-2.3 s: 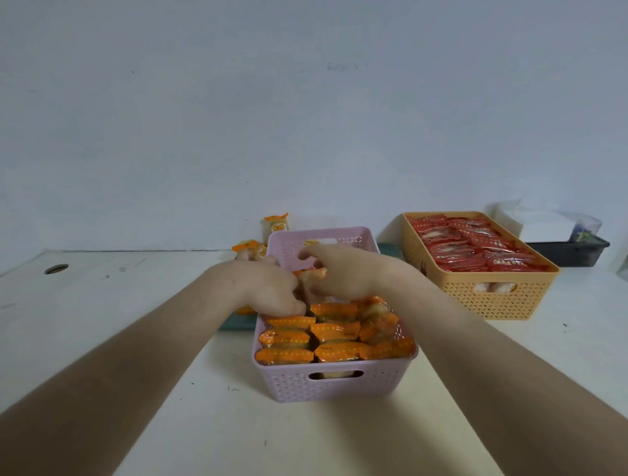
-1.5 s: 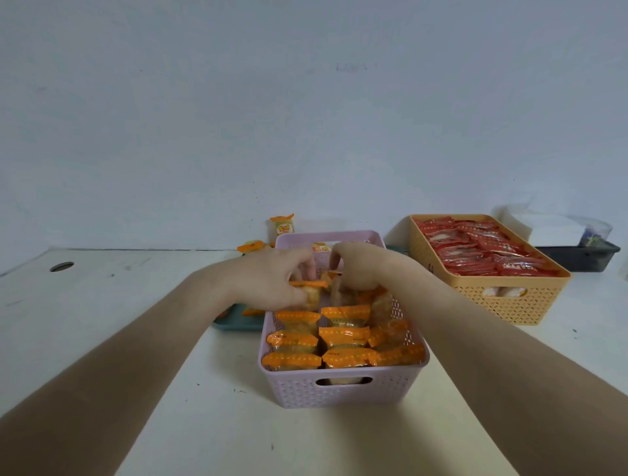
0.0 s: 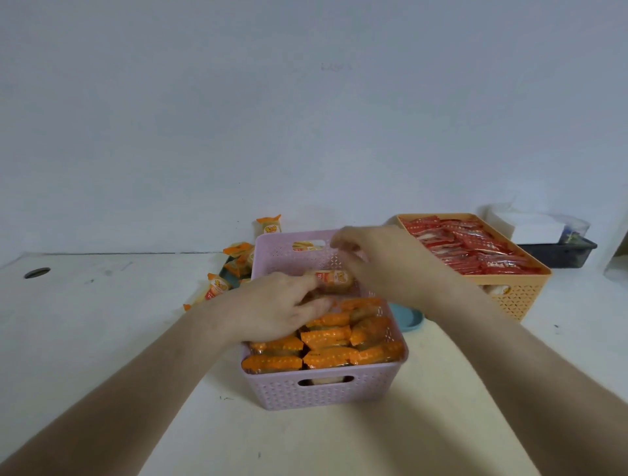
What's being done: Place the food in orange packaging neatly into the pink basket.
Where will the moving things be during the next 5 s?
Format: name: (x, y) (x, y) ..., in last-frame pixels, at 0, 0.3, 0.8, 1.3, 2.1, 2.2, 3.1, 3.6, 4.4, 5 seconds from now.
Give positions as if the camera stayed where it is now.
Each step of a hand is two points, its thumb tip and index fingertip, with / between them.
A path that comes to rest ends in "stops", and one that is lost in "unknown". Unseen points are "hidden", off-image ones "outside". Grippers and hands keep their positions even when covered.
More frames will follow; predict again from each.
orange snack packet: (334, 281) (321, 280) (333, 262) (343, 303) (348, 308) (348, 308) (348, 308) (348, 308) (348, 308) hidden
orange snack packet: hidden (244, 253) (213, 247) (277, 287) (262, 303) stops
bunch of orange snack packets: (255, 247) (255, 247) (255, 247) (255, 247) (284, 237) (289, 234) (294, 220) (286, 253) hidden hidden
orange snack packet: hidden hidden hidden hidden hidden hidden hidden hidden (341, 257) (345, 277)
left hand: (334, 298)/(327, 300) (239, 251)/(249, 241) (220, 251)/(208, 241) (310, 280)/(277, 294) (280, 243)/(262, 231) (288, 249)/(280, 230) (285, 251)/(294, 197) (270, 257)/(283, 208) (328, 287)/(314, 309) (323, 294)/(335, 282)
right hand: (338, 247)/(326, 242) (338, 270)/(323, 263) (321, 253)/(335, 255) (323, 271)/(344, 305) (318, 229)/(329, 254) (310, 228)/(317, 246) (300, 251)/(300, 208) (336, 252)/(289, 204) (340, 261)/(325, 227) (326, 283)/(327, 270)

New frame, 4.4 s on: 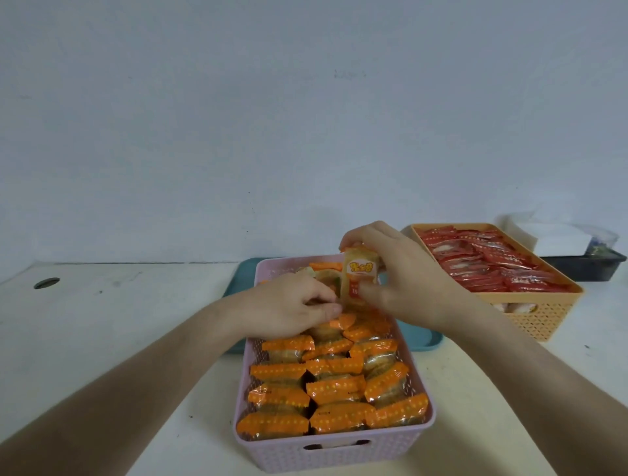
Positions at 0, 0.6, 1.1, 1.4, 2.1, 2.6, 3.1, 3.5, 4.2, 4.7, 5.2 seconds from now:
orange snack packet: (359, 275) (362, 295) (366, 301) (362, 294) (359, 305) hidden hidden hidden hidden hidden hidden
orange snack packet: hidden hidden hidden hidden hidden hidden (308, 272) (304, 271) (298, 269) (273, 288) (273, 288)
orange snack packet: (240, 320) (240, 320) (240, 320) (240, 320) (240, 320) (240, 320) (240, 320) (240, 320) (248, 313) (302, 237) (305, 290)
left hand: (345, 306)/(330, 330) (337, 310)/(350, 297) (335, 296)/(354, 274) (332, 306)/(341, 288) (340, 309)/(338, 302) (292, 303)/(276, 302) (297, 271)/(283, 281) (290, 266)/(285, 268) (255, 328)/(242, 314) (282, 242)/(283, 225) (309, 288)/(314, 290)
right hand: (358, 279)/(342, 243) (343, 301)/(343, 288) (363, 298)/(332, 283) (349, 296)/(346, 273) (345, 309)/(332, 282) (300, 285)/(320, 289) (298, 272)/(296, 266) (292, 282)/(275, 263) (300, 262)/(296, 254) (304, 255)/(299, 219) (304, 294)/(296, 273)

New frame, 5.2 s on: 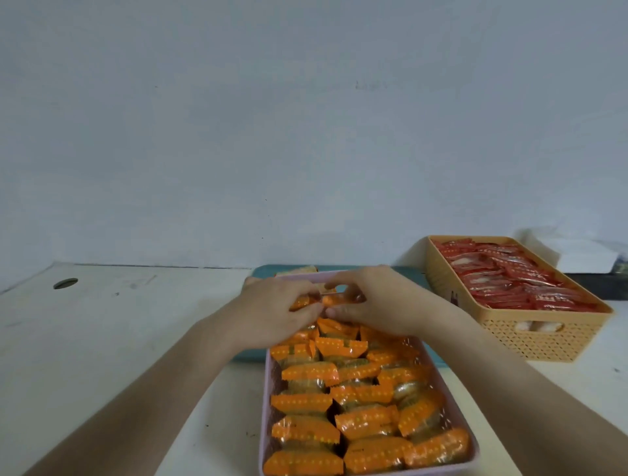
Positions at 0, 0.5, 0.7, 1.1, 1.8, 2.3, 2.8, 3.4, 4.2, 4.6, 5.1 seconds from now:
pink basket: (361, 383) (361, 383) (361, 383) (361, 383) (361, 383) (361, 383) (361, 383) (361, 383) (361, 383) (361, 383) (340, 367)
orange snack packet: (324, 300) (338, 318) (338, 318) (338, 318) (338, 318) hidden hidden hidden hidden hidden hidden
pair of orange snack packets: hidden (294, 272) (304, 272) (305, 276) (284, 227) (337, 251) (342, 272) (335, 307) (334, 313) (328, 302) hidden
orange snack packet: hidden (318, 282) (318, 282) (324, 283) (348, 230) (358, 289) (360, 308) hidden hidden hidden hidden
left hand: (328, 299)/(332, 300) (285, 246)/(287, 240) (304, 300)/(307, 269) (309, 292)/(307, 274) (287, 207)/(295, 224) (357, 265)/(347, 241) (360, 282)/(330, 257) (351, 300)/(327, 308) (351, 317)/(354, 284) (315, 296)/(299, 269) (279, 384)/(309, 350)
right hand: (324, 305)/(315, 283) (353, 242)/(350, 240) (328, 270)/(331, 274) (318, 292)/(307, 271) (353, 225)/(346, 204) (351, 288)/(360, 265) (357, 282)/(354, 267) (374, 286)/(346, 270) (352, 307)/(341, 281) (384, 287)/(384, 262) (402, 326)/(392, 352)

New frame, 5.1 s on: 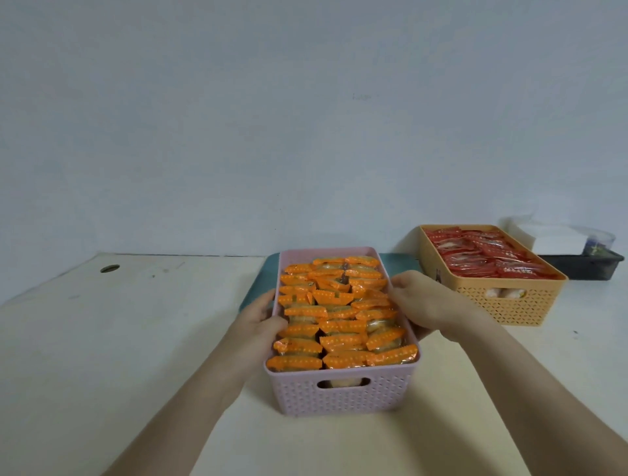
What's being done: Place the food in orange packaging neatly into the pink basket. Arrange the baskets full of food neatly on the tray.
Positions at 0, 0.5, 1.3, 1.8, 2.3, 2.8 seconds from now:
pink basket: (339, 332) (299, 265) (286, 267) stops
yellow basket of red packets: (490, 274) (490, 274) (490, 274) (490, 274) (492, 265) (393, 263)
left hand: (287, 323)/(309, 299) (256, 251)/(272, 233) (243, 245)/(249, 228) (449, 263)/(444, 283) (450, 255)/(455, 276) (358, 246)/(364, 266)
right hand: (383, 285)/(376, 306) (344, 242)/(335, 253) (344, 255)/(340, 244) (498, 243)/(509, 230) (559, 272)/(533, 273) (451, 262)/(433, 272)

